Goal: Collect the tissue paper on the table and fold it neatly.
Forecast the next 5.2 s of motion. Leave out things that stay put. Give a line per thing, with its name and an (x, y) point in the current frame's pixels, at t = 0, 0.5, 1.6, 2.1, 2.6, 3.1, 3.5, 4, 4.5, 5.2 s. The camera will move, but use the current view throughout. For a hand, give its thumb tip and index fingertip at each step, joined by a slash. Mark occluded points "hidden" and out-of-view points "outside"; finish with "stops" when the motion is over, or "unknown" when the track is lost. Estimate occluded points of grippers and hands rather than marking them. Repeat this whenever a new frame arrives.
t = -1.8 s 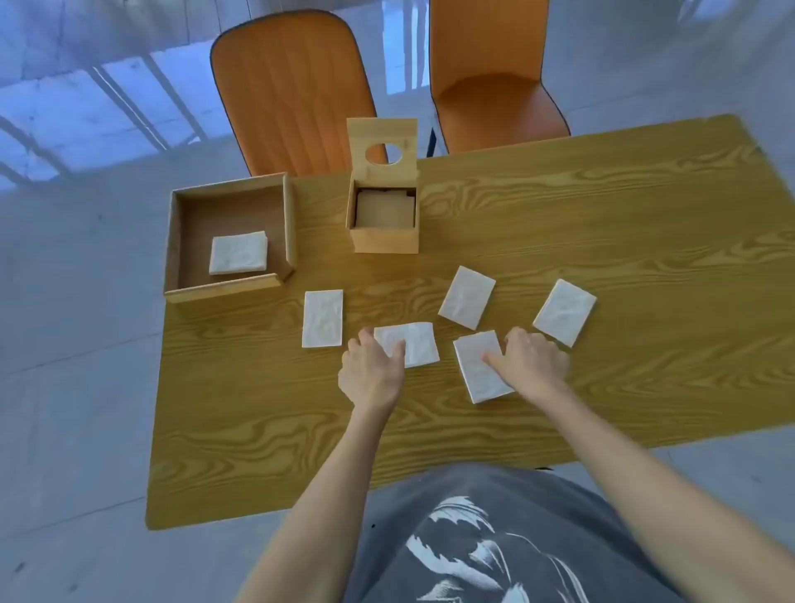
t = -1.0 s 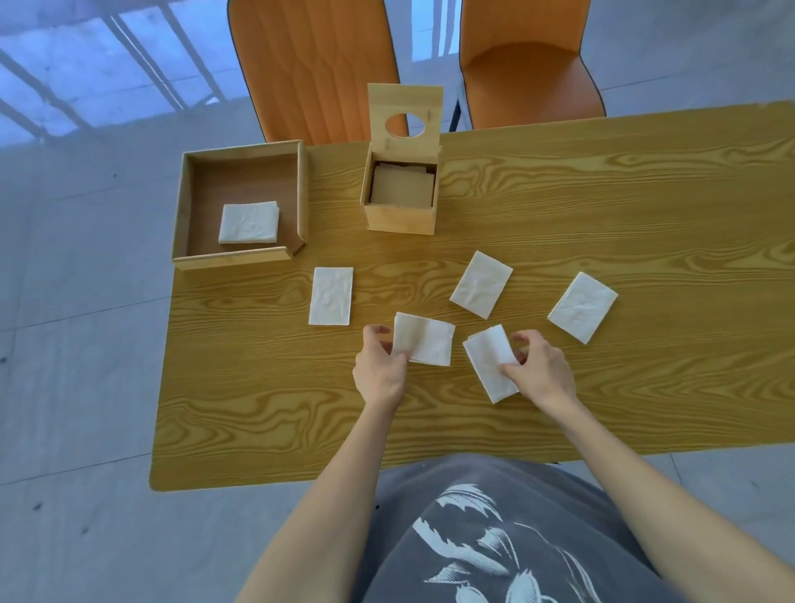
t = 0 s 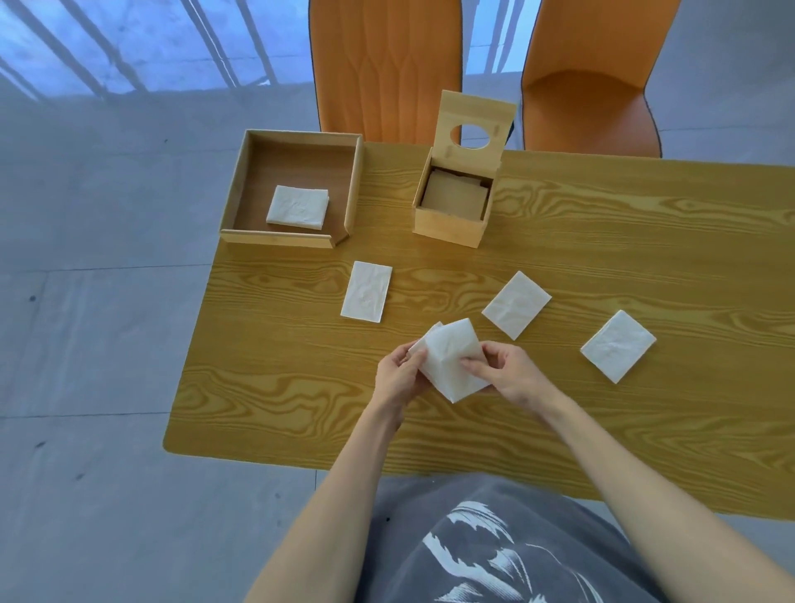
folded white tissue: (457, 359) (417, 368) (343, 368) (347, 364) (391, 364) hidden hidden hidden hidden hidden
folded white tissue: (366, 291) (366, 291) (366, 291) (379, 297) (416, 331) (436, 357) (454, 347) (447, 336) (444, 352) hidden
folded white tissue: (517, 305) (517, 305) (517, 305) (517, 305) (517, 305) (517, 305) (517, 305) (516, 304) (506, 309) (455, 356)
left hand: (426, 350)/(431, 347) (379, 355)/(398, 353) (333, 372)/(317, 360) (330, 369)/(328, 357) (360, 350)/(380, 350) (429, 350)/(422, 339) (449, 341)/(438, 328) (439, 329)/(432, 316) (435, 343)/(425, 330) (434, 347)/(436, 341)
right hand: (462, 364)/(458, 354) (421, 365)/(422, 367) (364, 299)/(397, 294) (390, 310)/(395, 302) (429, 353)/(433, 322) (443, 361)/(446, 345) (463, 342)/(470, 341) (523, 303)/(547, 312) (521, 317)/(529, 315) (471, 366)/(473, 326)

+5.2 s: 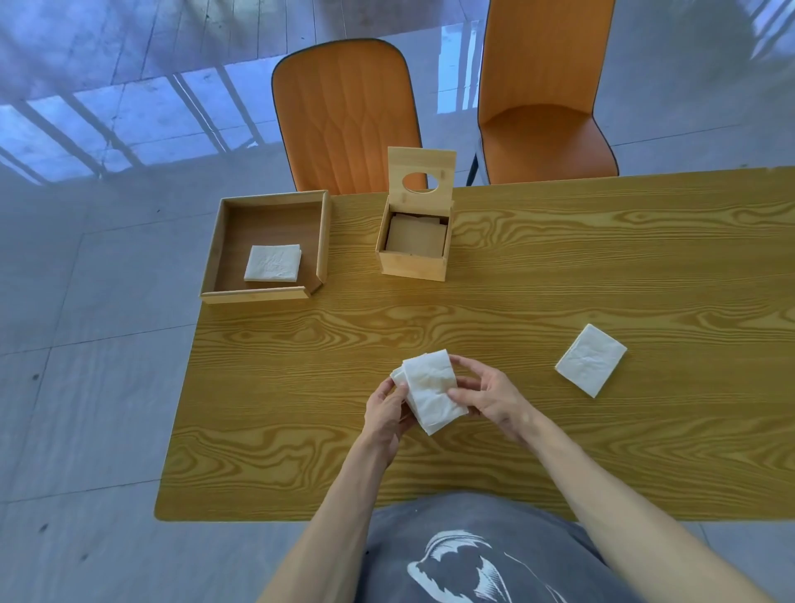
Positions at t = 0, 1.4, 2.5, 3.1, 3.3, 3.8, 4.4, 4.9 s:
folded white tissue: (434, 389) (494, 376) (477, 384) hidden hidden hidden hidden hidden
folded white tissue: (590, 361) (590, 359) (534, 350) (464, 385) (456, 392) (431, 371) (426, 375) (431, 368)
left hand: (410, 383)/(414, 376) (487, 366)/(487, 354) (463, 372)/(465, 364) (442, 373)/(452, 373) (441, 362)/(446, 371) (422, 374)/(415, 360) (409, 386)/(414, 368) (412, 372)/(415, 361)
right hand: (446, 398)/(444, 358) (603, 358)/(621, 368) (546, 361)/(550, 354) (475, 392)/(480, 376) (461, 395)/(466, 375) (441, 389)/(445, 365) (441, 383)/(440, 365) (445, 371)/(444, 357)

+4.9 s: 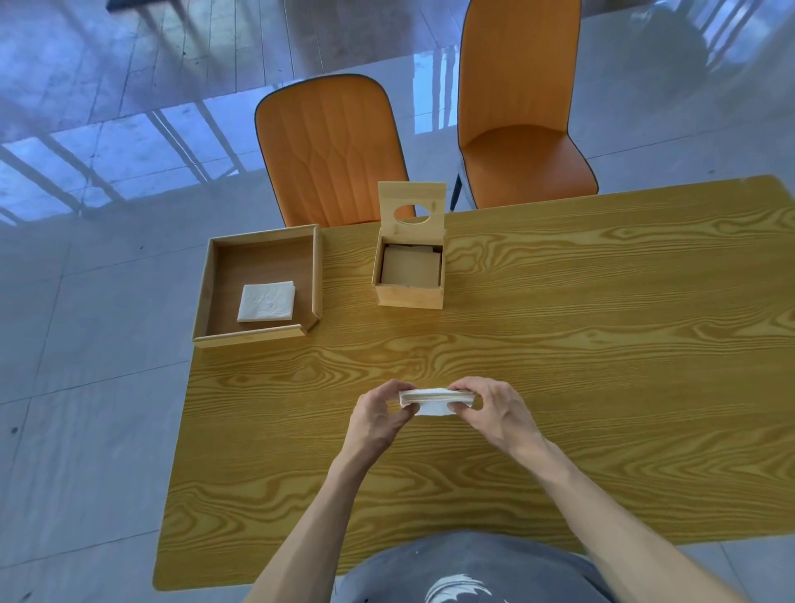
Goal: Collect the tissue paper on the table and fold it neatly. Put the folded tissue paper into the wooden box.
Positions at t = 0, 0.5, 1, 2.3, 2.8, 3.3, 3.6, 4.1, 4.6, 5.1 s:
folded white tissue: (436, 400) (413, 277) (409, 263) stops
left hand: (418, 408)/(420, 395) (389, 270)/(386, 262) (389, 252)/(382, 244) (382, 267)/(370, 271) (293, 310)/(283, 308) (231, 302)/(218, 295) (239, 289)/(224, 288) (254, 303)/(251, 304) (245, 313)/(243, 298) (246, 314)/(246, 304)
right hand: (451, 404)/(449, 388) (428, 272)/(433, 261) (424, 257)/(432, 247) (435, 245)/(437, 241) (348, 286)/(358, 281) (274, 298)/(291, 292) (272, 296)/(276, 299) (280, 303)/(283, 307) (275, 301)/(267, 285) (279, 302)/(275, 292)

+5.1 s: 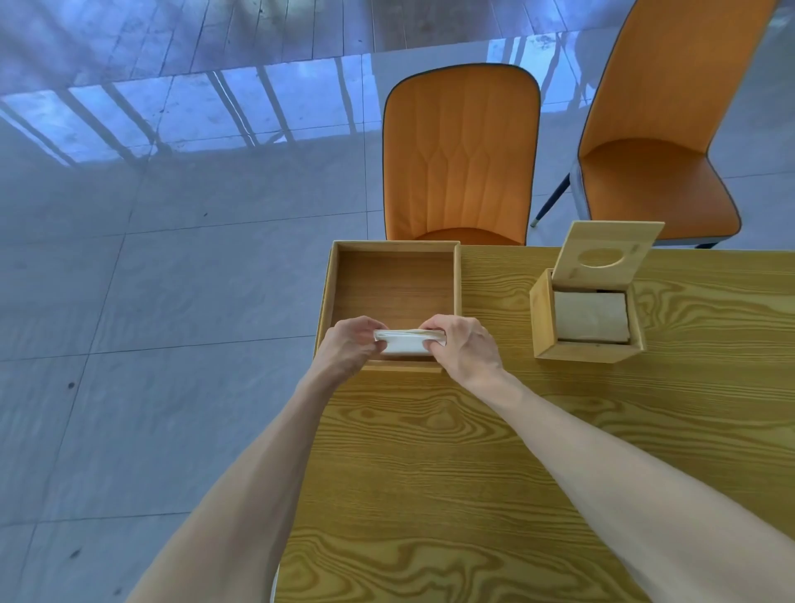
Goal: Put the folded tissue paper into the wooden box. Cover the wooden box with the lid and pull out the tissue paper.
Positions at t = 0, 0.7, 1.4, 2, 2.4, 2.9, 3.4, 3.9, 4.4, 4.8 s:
stack of folded white tissues: (409, 341) (573, 334) (645, 316) (643, 309) (654, 313) stops
wooden lid with oval hole: (601, 255) (601, 255) (601, 255) (601, 255) (600, 255) (610, 286) (611, 291) (606, 306) (598, 310) (596, 310)
left hand: (387, 345)/(390, 334) (531, 311)/(522, 306) (579, 287)/(568, 288) (568, 287)/(551, 280) (568, 289)/(557, 256) (563, 284)/(578, 276) (586, 284)/(555, 278) (582, 316)/(549, 293) (577, 325)/(546, 294) (577, 325)/(545, 296)
right hand: (429, 337)/(422, 324) (581, 321)/(579, 304) (639, 297)/(633, 291) (621, 295)/(635, 280) (621, 301)/(640, 252) (647, 298)/(637, 279) (647, 288)/(640, 280) (642, 319)/(649, 298) (633, 326)/(646, 298) (611, 307)/(612, 296)

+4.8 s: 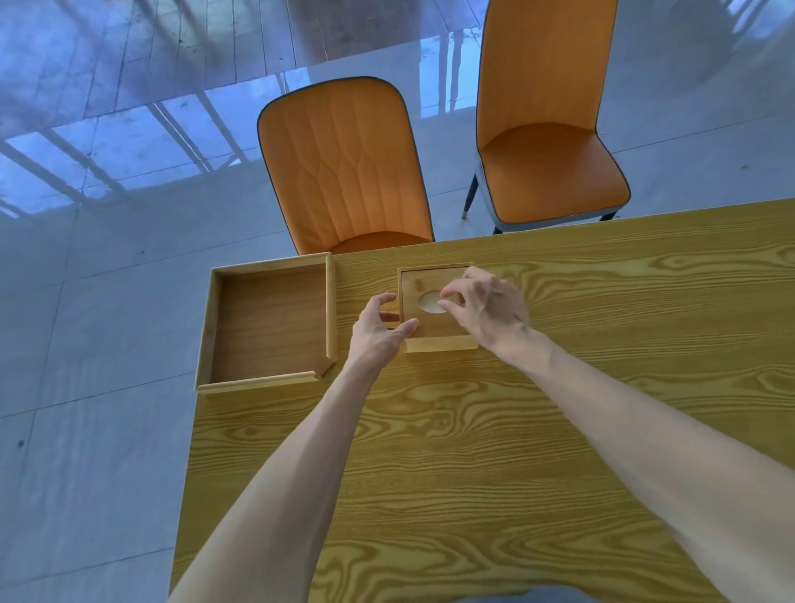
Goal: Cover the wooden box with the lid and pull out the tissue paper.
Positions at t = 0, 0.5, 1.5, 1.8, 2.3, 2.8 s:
right hand: (440, 299)/(445, 288) (448, 294)/(438, 292) (434, 297)/(439, 294) (442, 295)/(445, 293) (457, 292)/(455, 290) (464, 286)/(463, 281)

